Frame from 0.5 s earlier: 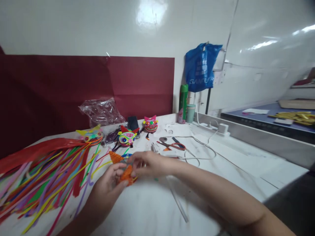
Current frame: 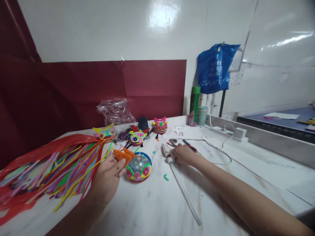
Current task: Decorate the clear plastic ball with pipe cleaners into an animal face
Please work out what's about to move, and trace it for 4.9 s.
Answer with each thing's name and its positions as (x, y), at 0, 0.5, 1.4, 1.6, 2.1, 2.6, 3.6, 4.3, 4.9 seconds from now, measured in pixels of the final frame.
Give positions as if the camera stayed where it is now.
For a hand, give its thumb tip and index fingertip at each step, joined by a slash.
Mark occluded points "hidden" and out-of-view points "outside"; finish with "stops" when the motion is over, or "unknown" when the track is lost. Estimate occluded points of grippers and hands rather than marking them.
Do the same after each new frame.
white hot glue gun: (168, 154) (170, 143) (162, 163) (161, 164) (161, 166) (159, 171) hidden (161, 164) (159, 171)
left hand: (128, 160)/(122, 157) (125, 158)/(118, 164) (126, 159)/(119, 167) (126, 159)/(118, 167) (126, 159)/(120, 167) (125, 158)/(119, 166) (127, 160)/(120, 167) (127, 161)/(120, 168) (127, 159)/(121, 165)
right hand: (178, 158)/(174, 157) (169, 148)/(166, 149) (164, 169)/(169, 174) (164, 170)/(169, 175) (164, 171)/(168, 176) (163, 176)/(168, 179) unknown

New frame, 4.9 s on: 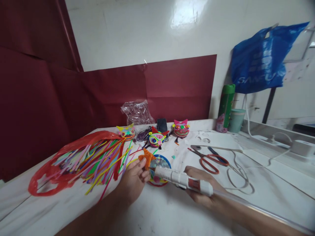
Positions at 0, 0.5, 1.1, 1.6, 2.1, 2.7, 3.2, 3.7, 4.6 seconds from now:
orange pipe cleaner ears: (147, 158) (147, 158) (148, 158) (147, 158) (147, 158) (147, 158) (147, 158) (147, 157) (153, 172)
white hot glue gun: (182, 179) (182, 181) (184, 174) (185, 172) (185, 173) (184, 173) (183, 178) (184, 178) (194, 166)
left hand: (148, 159)/(141, 164) (148, 158)/(140, 165) (149, 160)/(142, 167) (149, 161)/(143, 166) (148, 160)/(142, 166) (148, 161)/(142, 167) (148, 160)/(142, 166) (148, 159)/(142, 164) (157, 186)/(159, 185)
right hand: (186, 184)/(192, 191) (185, 185)/(191, 192) (187, 181)/(194, 187) (188, 178)/(195, 185) (188, 180)/(194, 186) (187, 181)/(194, 186) (186, 185)/(192, 190) (187, 186)/(195, 191) (194, 163)/(188, 160)

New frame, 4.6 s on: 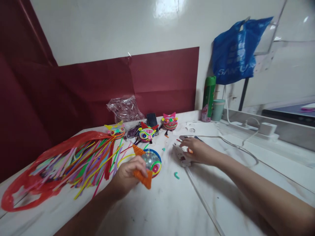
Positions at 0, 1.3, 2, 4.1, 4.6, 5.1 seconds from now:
orange pipe cleaner ears: (142, 168) (146, 149) (146, 150) (147, 154) (149, 155) (147, 152)
left hand: (146, 180)/(147, 179) (152, 173)/(153, 166) (150, 171)/(153, 166) (135, 157)/(134, 147) (150, 171)/(141, 154) (146, 165)/(143, 152)
right hand: (181, 153)/(176, 151) (156, 145)/(159, 146) (153, 148)/(156, 149) (153, 151)/(156, 153) (155, 151)/(159, 154) (152, 150)/(158, 151)

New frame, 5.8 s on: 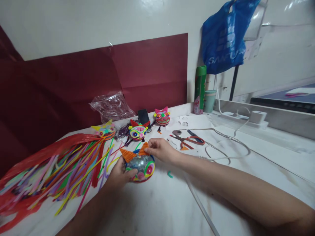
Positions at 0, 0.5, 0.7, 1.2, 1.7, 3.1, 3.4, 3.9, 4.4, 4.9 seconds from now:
clear plastic ball with pipe cleaner face: (140, 167) (139, 168) (137, 166) (134, 165) stops
orange pipe cleaner ears: (135, 153) (134, 154) (131, 153) (126, 154) (131, 161) (137, 167) (136, 166) (136, 166) (138, 165) (129, 160)
left hand: (137, 168)/(133, 152) (136, 170)/(133, 152) (132, 167)/(131, 152) (128, 166)/(134, 156) (137, 176)/(128, 152) (138, 175)/(126, 153) (138, 173)/(126, 153) stops
right hand: (144, 151)/(149, 151) (140, 152)/(144, 150) (143, 159)/(142, 143) (139, 178)/(140, 150) (145, 177)/(140, 148) (154, 156)/(150, 155) (149, 164)/(145, 161) (146, 164)/(143, 165) (147, 162)/(143, 164) (147, 159)/(141, 152)

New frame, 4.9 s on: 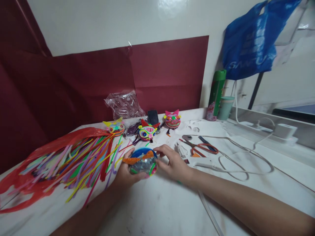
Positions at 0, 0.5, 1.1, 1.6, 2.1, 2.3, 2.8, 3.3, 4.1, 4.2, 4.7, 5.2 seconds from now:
clear plastic ball with pipe cleaner face: (143, 164) (146, 164) (150, 170) (152, 173) (152, 173) (150, 172) (146, 171) (149, 174) (146, 170) stops
orange pipe cleaner ears: (139, 159) (137, 153) (142, 157) (144, 157) (144, 158) (144, 157) (143, 156) (148, 159) (141, 154) stops
left hand: (147, 173)/(135, 149) (143, 167)/(139, 151) (148, 172)/(144, 157) (150, 174)/(147, 159) (150, 173)/(145, 159) (149, 174)/(144, 158) (146, 171)/(141, 155) (149, 179)/(143, 158) (144, 169)/(141, 154) (143, 168)/(141, 153) (145, 170)/(143, 155) (146, 171)/(143, 156)
right hand: (158, 161)/(152, 152) (159, 153)/(156, 156) (156, 153)/(155, 155) (157, 155)/(157, 157) (157, 156)/(159, 159) (156, 157)/(158, 160) (154, 156)/(155, 153) (152, 162)/(154, 160) (158, 151)/(159, 155) (158, 152)/(159, 156) (154, 157)/(156, 156) (155, 156)/(155, 155)

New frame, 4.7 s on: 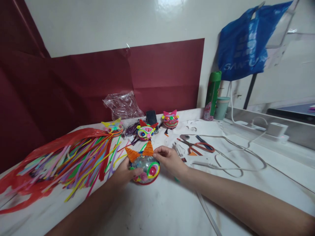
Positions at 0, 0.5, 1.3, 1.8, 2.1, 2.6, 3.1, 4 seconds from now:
clear plastic ball with pipe cleaner face: (145, 168) (145, 168) (145, 164) (145, 160) (146, 160) (146, 160) (146, 160) (143, 161)
orange pipe cleaner ears: (140, 153) (140, 153) (143, 149) (147, 147) (147, 146) (147, 146) (147, 146) (142, 147)
left hand: (143, 168)/(141, 154) (144, 169)/(141, 156) (139, 160)/(137, 150) (144, 172)/(135, 149) (143, 173)/(134, 148) (124, 153)/(126, 149) (128, 154)/(128, 150) (144, 173)/(137, 151)
right hand: (152, 156)/(154, 155) (153, 154)/(153, 154) (148, 173)/(147, 150) (154, 164)/(147, 147) (164, 141)/(156, 141) (165, 142)/(162, 144) (163, 141)/(161, 149) (158, 147)/(155, 155)

